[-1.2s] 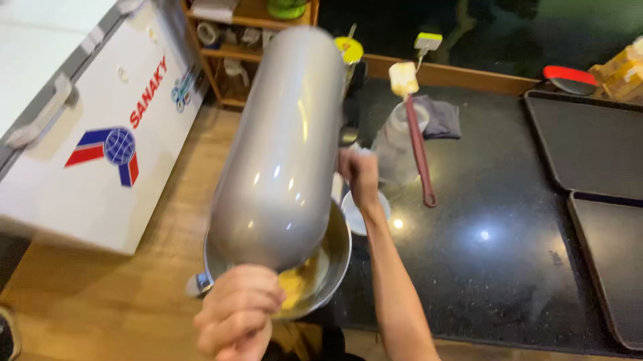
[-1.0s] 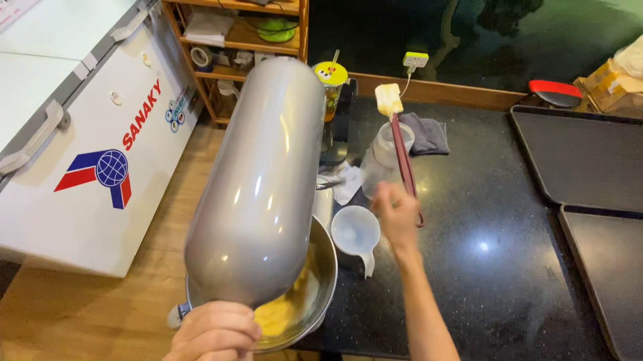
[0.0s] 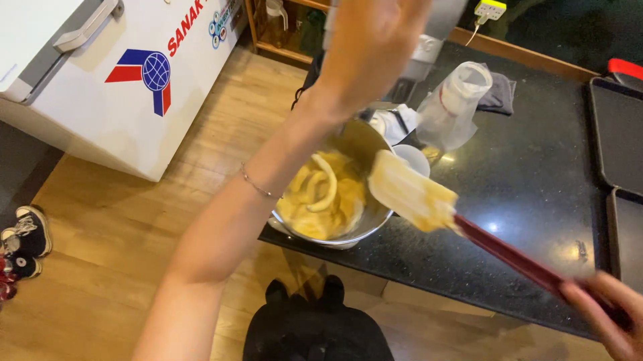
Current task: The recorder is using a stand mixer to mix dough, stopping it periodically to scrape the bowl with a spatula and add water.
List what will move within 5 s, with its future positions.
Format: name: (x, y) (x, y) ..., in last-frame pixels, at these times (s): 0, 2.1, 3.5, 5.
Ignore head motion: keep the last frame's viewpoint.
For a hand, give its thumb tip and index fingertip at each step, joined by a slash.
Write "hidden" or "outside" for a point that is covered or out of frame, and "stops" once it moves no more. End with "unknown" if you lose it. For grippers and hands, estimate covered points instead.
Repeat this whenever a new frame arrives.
spatula with dark red handle and white blade: (492, 244) hidden (278, 213) (430, 164)
silver tilt-head stand mixer: (402, 35) (402, 54) stops
steel mixing bowl with handle: (330, 183) (347, 182) (350, 182) (340, 194)
left hand: outside/(416, 8) (264, 218)/(254, 201) (285, 215)/(268, 204) (272, 227)/(255, 212)

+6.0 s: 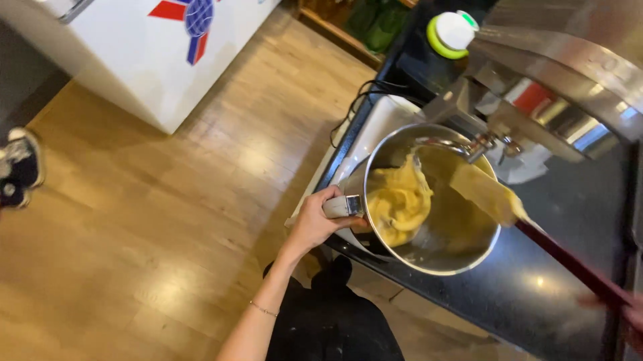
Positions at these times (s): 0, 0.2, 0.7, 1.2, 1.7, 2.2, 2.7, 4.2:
spatula with dark red handle and white blade: (515, 231) (510, 237) (491, 256) (479, 292) (574, 124) stops
silver tilt-head stand mixer: (558, 70) (558, 70) (558, 70) (558, 70) (539, 30) (485, 105) (434, 113) (514, 103)
steel mixing bowl with handle: (427, 199) (424, 197) (419, 196) (442, 211) stops
left hand: (362, 223)/(344, 209) (361, 220)/(342, 206) (357, 219)/(338, 206) (309, 171)/(329, 141) outside outside/(625, 306) (498, 286)/(484, 302) (596, 304)/(552, 275)

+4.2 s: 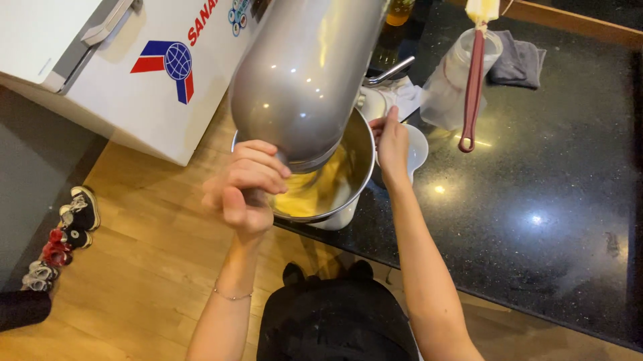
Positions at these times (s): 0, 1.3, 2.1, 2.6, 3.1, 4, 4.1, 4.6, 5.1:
silver tilt-head stand mixer: (306, 70) (306, 97) stops
steel mixing bowl with handle: (306, 165) (315, 158) (313, 157) (317, 157) (309, 163) (304, 159) (307, 156) (310, 151) (309, 151)
left hand: (226, 190)/(263, 187) (217, 143)/(240, 163) (218, 145)/(240, 165) (218, 146)/(236, 170) (209, 149)/(232, 175) (210, 146)/(231, 172) (212, 145)/(235, 171) (216, 144)/(237, 170) (216, 144)/(238, 165)
right hand: (393, 108)/(368, 127) (391, 133)/(407, 114) (387, 132)/(403, 118) (378, 110)/(374, 104) (360, 99)/(352, 96) (353, 134)/(356, 112) (357, 134)/(359, 111) (350, 135)/(364, 113) (346, 132)/(359, 113)

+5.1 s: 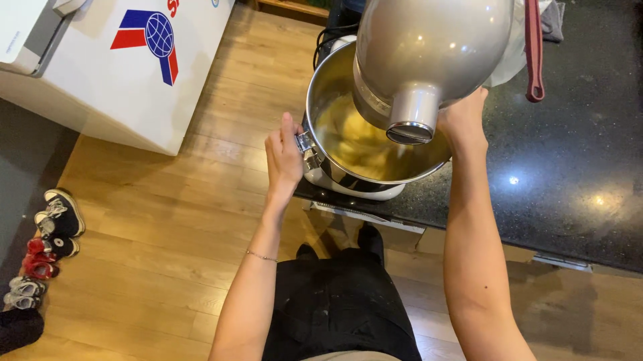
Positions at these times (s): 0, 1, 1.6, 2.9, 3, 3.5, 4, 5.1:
steel mixing bowl with handle: (381, 118) (381, 119) (380, 119) (379, 120) (380, 120) (379, 120) (378, 119) (355, 134)
left hand: (286, 115)/(301, 141) (282, 116)/(304, 145) (281, 116)/(302, 143) (280, 115)/(301, 146) (281, 115)/(301, 145) (279, 115)/(301, 143) (279, 116)/(301, 145) (249, 129)/(279, 149)
right hand: (420, 95)/(436, 72) (423, 97)/(439, 69) (425, 97)/(440, 67) (421, 94)/(438, 71) (421, 95)/(438, 73) (421, 95)/(434, 74) (422, 95)/(436, 75) (461, 73)/(468, 44)

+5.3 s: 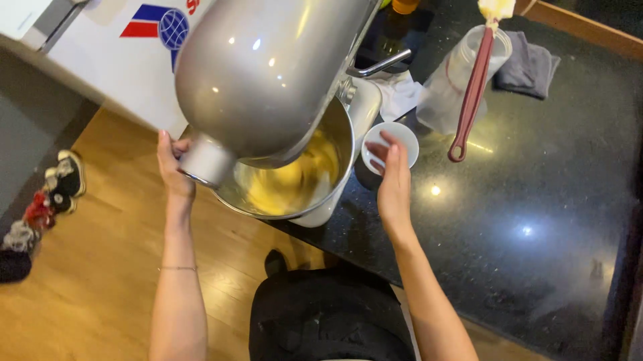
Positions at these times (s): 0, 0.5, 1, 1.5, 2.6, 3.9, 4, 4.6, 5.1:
silver tilt-head stand mixer: (269, 68) (269, 68) (269, 68) (269, 68) (269, 68) (245, 52) (243, 50) (241, 53) (239, 57)
steel mixing bowl with handle: (281, 160) (285, 162) (286, 159) (283, 156) (271, 153) (247, 155) stops
left hand: (160, 137)/(193, 152) (161, 139)/(198, 153) (167, 134)/(202, 160) (169, 127)/(202, 157) (171, 132)/(202, 161) (142, 213)/(179, 202) (139, 212)/(178, 201) (137, 214)/(179, 204) (137, 217)/(181, 205)
right hand: (392, 146)/(381, 131) (388, 149)/(373, 144) (380, 147)/(396, 129) (379, 152)/(366, 163) (336, 119)/(359, 97) (339, 98)/(347, 85) (338, 98)/(347, 89) (336, 99)/(349, 84) (341, 89)/(344, 78)

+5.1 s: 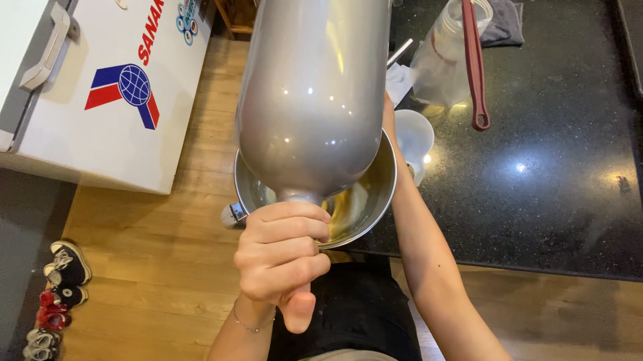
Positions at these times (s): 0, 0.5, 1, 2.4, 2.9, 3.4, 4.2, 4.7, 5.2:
spatula with dark red handle and white blade: (472, 42) (472, 42) (472, 42) (472, 42) (530, 40) (471, 86) (391, 149) (499, 147) hidden
silver tilt-head stand mixer: (314, 92) (314, 93) (315, 97) hidden (337, 34) (331, 43) stops
steel mixing bowl with handle: (318, 180) (318, 180) (318, 180) (318, 180) (318, 180) (318, 180) (320, 182) (319, 165) (330, 177)
right hand: (357, 92)/(354, 80) (364, 97)/(364, 82) (359, 101)/(361, 95) (425, 105)/(415, 129) (503, 97)/(493, 93) unknown

